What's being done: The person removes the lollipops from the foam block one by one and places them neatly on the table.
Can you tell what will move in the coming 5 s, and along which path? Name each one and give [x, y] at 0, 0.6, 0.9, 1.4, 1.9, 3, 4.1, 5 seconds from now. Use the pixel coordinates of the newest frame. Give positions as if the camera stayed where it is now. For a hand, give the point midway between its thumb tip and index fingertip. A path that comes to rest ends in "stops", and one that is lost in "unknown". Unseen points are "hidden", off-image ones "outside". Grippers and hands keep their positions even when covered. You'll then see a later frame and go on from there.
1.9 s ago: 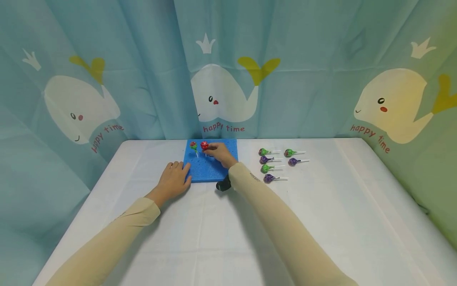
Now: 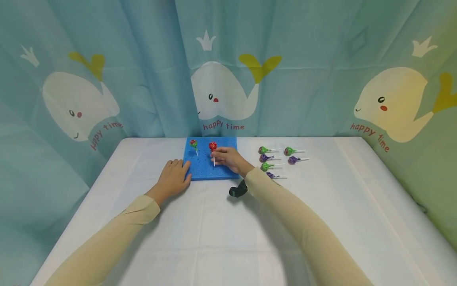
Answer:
red lollipop: [213, 149] [237, 156] [254, 158] [280, 157] [295, 165] [297, 168] stops
right hand: [212, 153] [238, 162] [256, 164] [284, 164] [302, 163] [304, 165] [315, 166] [299, 136]

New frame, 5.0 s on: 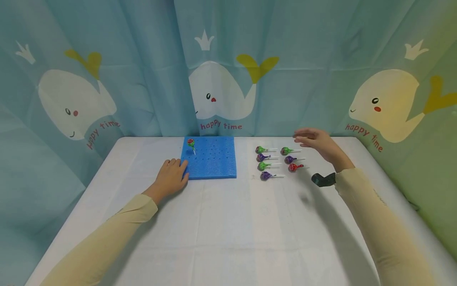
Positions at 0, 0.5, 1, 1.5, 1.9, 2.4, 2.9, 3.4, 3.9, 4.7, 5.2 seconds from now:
green and red lollipop: [191, 144] [191, 144] [191, 144] [191, 144] [192, 144] [193, 145] [195, 140] [199, 139] [215, 146] [259, 153] [281, 159]
right hand: [295, 136] [241, 132] [212, 139] [199, 142] [191, 144] [190, 148] [192, 143] [195, 142] [212, 150] [256, 160] [280, 166]

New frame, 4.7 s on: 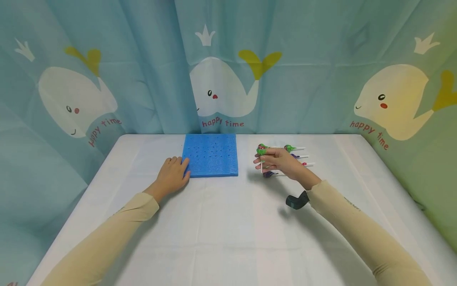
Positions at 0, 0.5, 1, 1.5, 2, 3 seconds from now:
green and red lollipop: [261, 152] [284, 158] [296, 167] [298, 176] [301, 176] [303, 175]
right hand: [258, 158] [282, 165] [299, 171] [304, 173] [308, 174] [325, 169]

